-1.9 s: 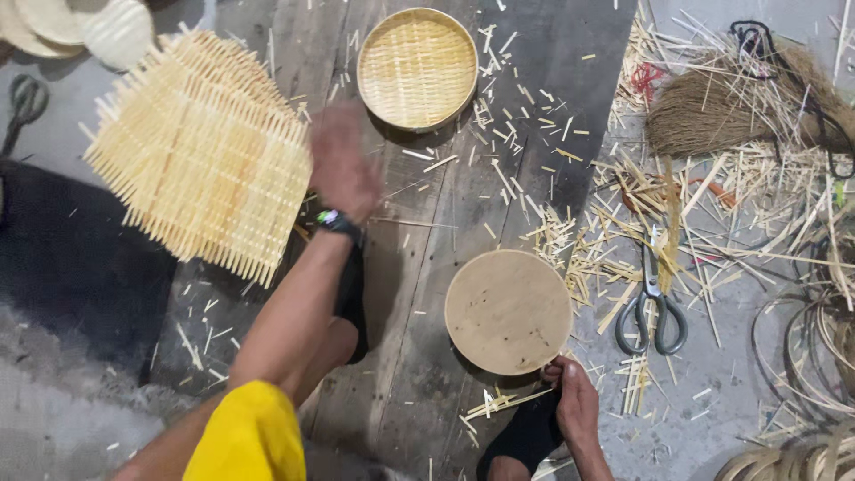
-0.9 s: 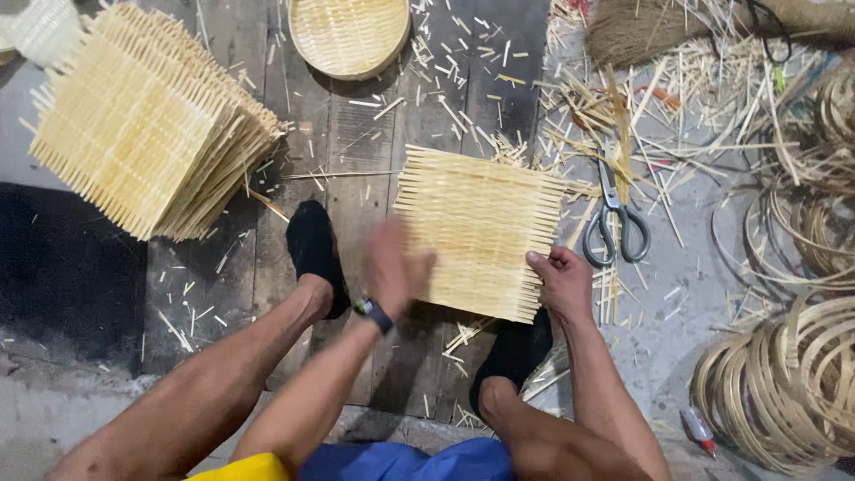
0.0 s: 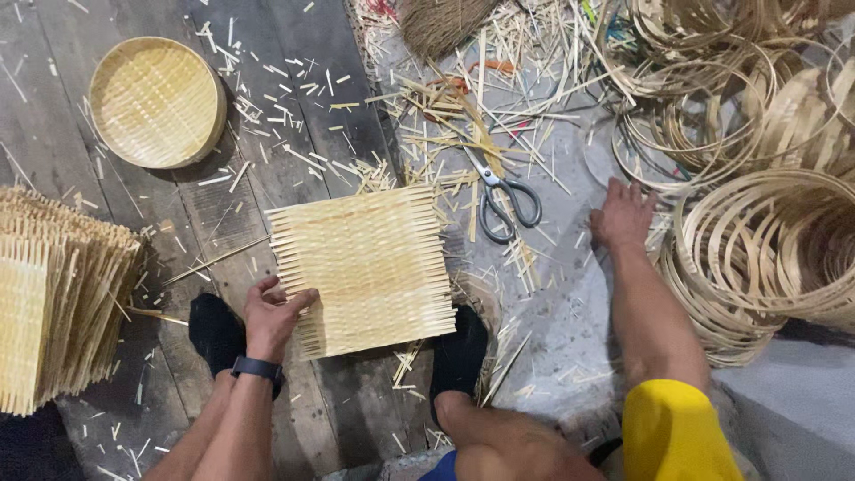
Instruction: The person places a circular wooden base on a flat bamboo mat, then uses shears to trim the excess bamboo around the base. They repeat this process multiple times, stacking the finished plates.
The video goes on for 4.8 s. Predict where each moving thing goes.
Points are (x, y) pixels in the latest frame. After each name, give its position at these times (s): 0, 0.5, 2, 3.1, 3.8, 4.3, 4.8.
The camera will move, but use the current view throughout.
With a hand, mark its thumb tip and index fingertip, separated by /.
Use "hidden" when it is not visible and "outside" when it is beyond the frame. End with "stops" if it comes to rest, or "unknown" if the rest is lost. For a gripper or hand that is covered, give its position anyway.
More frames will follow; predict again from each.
woven bamboo mat: (363, 271) (372, 273) (372, 273) (362, 270) (368, 263) (374, 248) (373, 242)
bamboo hoop: hidden (551, 216) (373, 336) (366, 272) (373, 269) (370, 264) (373, 257)
left hand: (313, 293)/(276, 279) (361, 252)/(353, 217) (268, 259)/(273, 282) (306, 275)/(298, 273) (312, 277)/(303, 275) (347, 214)/(347, 200) (351, 202)/(354, 199)
right hand: (595, 211)/(613, 185) (650, 170)/(627, 198) (441, 261)/(429, 298) (416, 253)/(424, 240) (424, 248)/(431, 241) (344, 338)/(335, 292) (342, 322)/(330, 287)

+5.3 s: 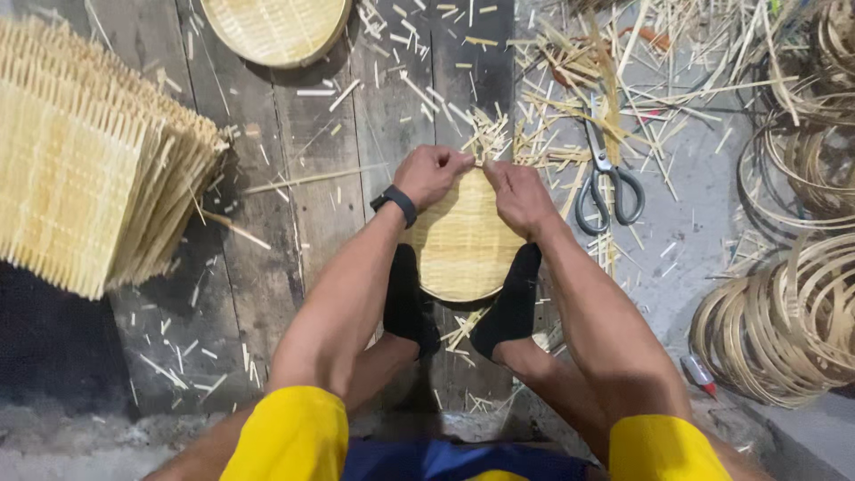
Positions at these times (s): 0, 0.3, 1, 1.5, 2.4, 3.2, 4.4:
woven bamboo mat: (468, 234) (467, 235) (454, 245) (461, 244) (450, 241) (456, 229) (461, 243)
round wooden base: hidden hidden hidden hidden (453, 245) (465, 227) (475, 250)
bamboo hoop: (468, 232) (467, 233) (454, 243) (462, 245) (453, 245) (458, 230) (464, 244)
gray-handled shears: (603, 168) (603, 168) (603, 168) (603, 168) (592, 187) (576, 257) (525, 204)
left hand: (469, 160)/(460, 168) (464, 160)/(453, 170) (403, 199)/(399, 209) (405, 194)/(382, 189) (433, 291)/(416, 243) (480, 251)/(442, 183) (471, 278)/(487, 205)
right hand: (488, 166)/(491, 179) (495, 159)/(491, 178) (420, 171)/(467, 195) (468, 161)/(488, 153) (584, 222)/(612, 200) (562, 275)/(588, 266) (543, 225)/(565, 203)

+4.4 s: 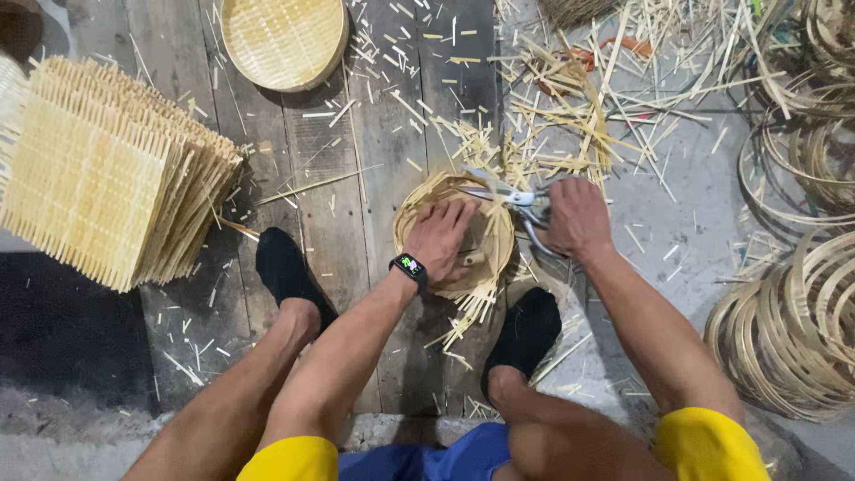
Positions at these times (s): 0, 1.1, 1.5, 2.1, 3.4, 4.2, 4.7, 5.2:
round wooden base: (465, 243) (460, 234) (456, 231) (459, 231) (448, 233) (448, 236) stops
left hand: (464, 271)/(474, 199) (453, 267)/(484, 211) (469, 248)/(431, 188) (476, 263)/(428, 195) (465, 257)/(427, 192) (430, 276)/(466, 214) (474, 255)/(434, 196) (460, 278)/(469, 229)
right hand: (540, 220)/(561, 198) (552, 205)/(566, 190) (546, 215)/(561, 192) (538, 220)/(559, 195) (538, 219)/(556, 198) (541, 211)/(557, 200) (542, 223)/(557, 202) (542, 220)/(555, 205)

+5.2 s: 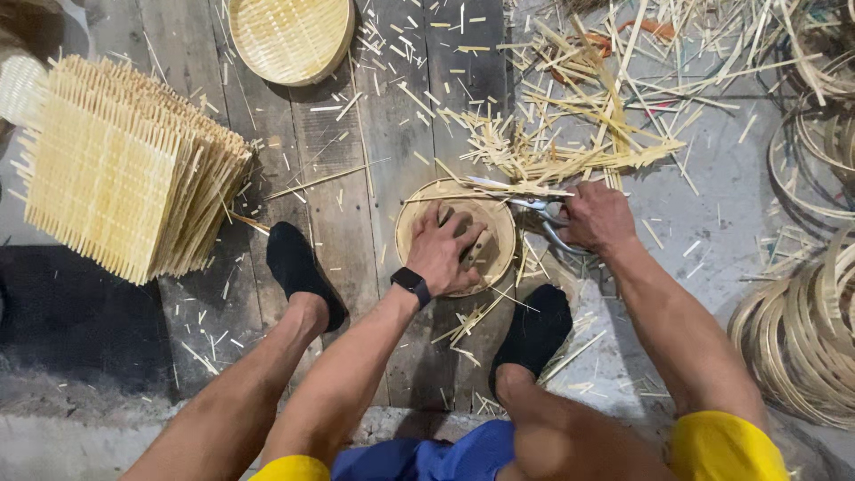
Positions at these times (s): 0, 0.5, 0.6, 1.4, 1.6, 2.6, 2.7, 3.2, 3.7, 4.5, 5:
woven bamboo mat: (456, 238) (459, 239) (459, 240) (480, 252) (476, 254) (471, 250) (470, 249) (470, 240) (470, 236) (461, 206) (467, 195)
round wooden base: (460, 238) (462, 241) (463, 243) (475, 260) (471, 257) (473, 249) (473, 248) (473, 237) (474, 235) (483, 227) (484, 217)
bamboo hoop: (456, 238) (459, 239) (459, 240) (480, 252) (476, 254) (471, 250) (470, 249) (470, 240) (470, 236) (464, 213) (469, 206)
gray-handled shears: (534, 200) (546, 200) (582, 192) (624, 179) stops
left hand: (472, 276)/(482, 226) (464, 282)/(487, 238) (470, 278)/(489, 226) (492, 199)/(482, 191) (487, 197)/(480, 182) (419, 261)/(418, 269) (419, 259)/(419, 267) (447, 277)/(453, 281) (457, 282)/(462, 287) (452, 228)/(434, 198) (445, 198)/(445, 180)
right hand: (559, 217)/(573, 202) (557, 215)/(579, 211) (573, 206)/(594, 201) (520, 230)/(527, 233) (518, 229)/(526, 231) (515, 259)/(518, 271) (514, 258)/(518, 270) (516, 255)/(515, 260) (514, 254)/(515, 261) (452, 285)/(514, 207) (471, 265)/(508, 197)

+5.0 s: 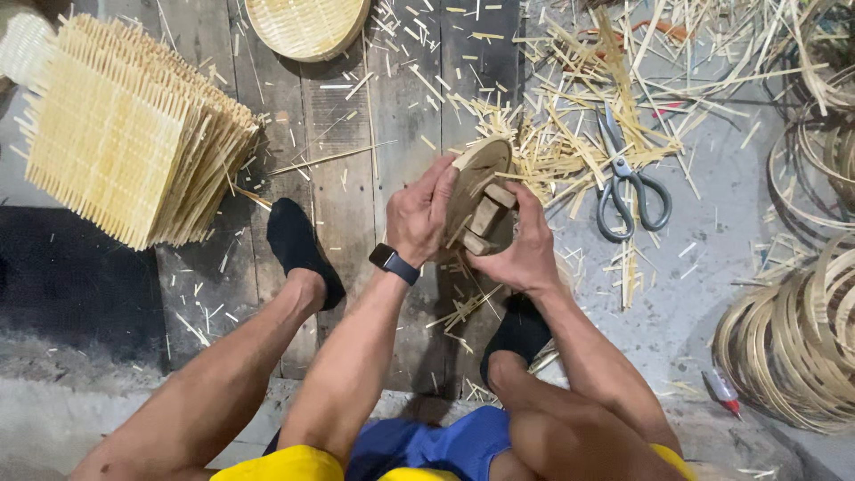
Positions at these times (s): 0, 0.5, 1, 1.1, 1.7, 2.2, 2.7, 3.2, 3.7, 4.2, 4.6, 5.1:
woven bamboo mat: (470, 174) (369, 183) (417, 195) (430, 200) (472, 205) (474, 186) outside outside stops
round wooden base: (484, 204) (495, 216) (504, 234) (518, 231) (503, 249) (503, 249) (503, 249) (503, 249) (503, 249) (503, 249) (503, 249) hidden
bamboo hoop: (472, 184) (369, 183) (417, 195) (430, 200) (472, 205) (474, 186) outside outside stops
woven bamboo mat: (103, 147) (103, 147) (103, 147) (103, 147) (103, 147) (103, 147) (103, 147) (103, 147) (103, 147) (87, 134) (118, 89) (455, 204)
left hand: (448, 177)/(448, 160) (290, 152)/(306, 179) (339, 170)/(343, 168) (355, 172)/(357, 163) (448, 216)/(429, 186) (449, 262)/(468, 239) (325, 52)/(333, 39) (330, 66)/(339, 45) (286, 105)/(281, 67) (167, 187)/(146, 189) (213, 192)/(193, 167) (406, 220)/(367, 193)
right hand: (468, 246)/(509, 181) (527, 237)/(515, 235) (532, 240)/(530, 224) (532, 238)/(533, 227) (527, 231)/(537, 240) (632, 241)/(615, 234) (573, 309)/(562, 308) (572, 288)/(558, 288) (520, 231)/(505, 248) (487, 265)/(475, 278) (530, 234)/(513, 249) (503, 215)/(515, 202)

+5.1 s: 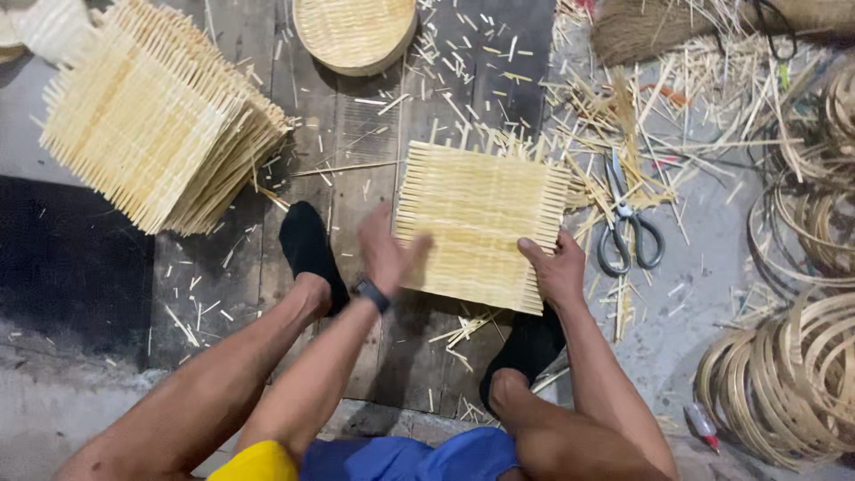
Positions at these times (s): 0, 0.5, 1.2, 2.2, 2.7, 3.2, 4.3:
bamboo hoop: hidden hidden outside (541, 204) (505, 277) (516, 265) (502, 210)
left hand: (423, 239)/(389, 210) (409, 229)/(405, 223) (365, 206)/(350, 195) (425, 202)/(455, 198) (462, 197)/(469, 221) (464, 191)/(445, 218) (403, 187)/(409, 220)
right hand: (520, 242)/(530, 231) (550, 239)/(572, 233) (840, 373)/outside (694, 260)/(636, 232) (608, 232)/(583, 265) (619, 224)/(594, 264) (611, 265)/(563, 292)

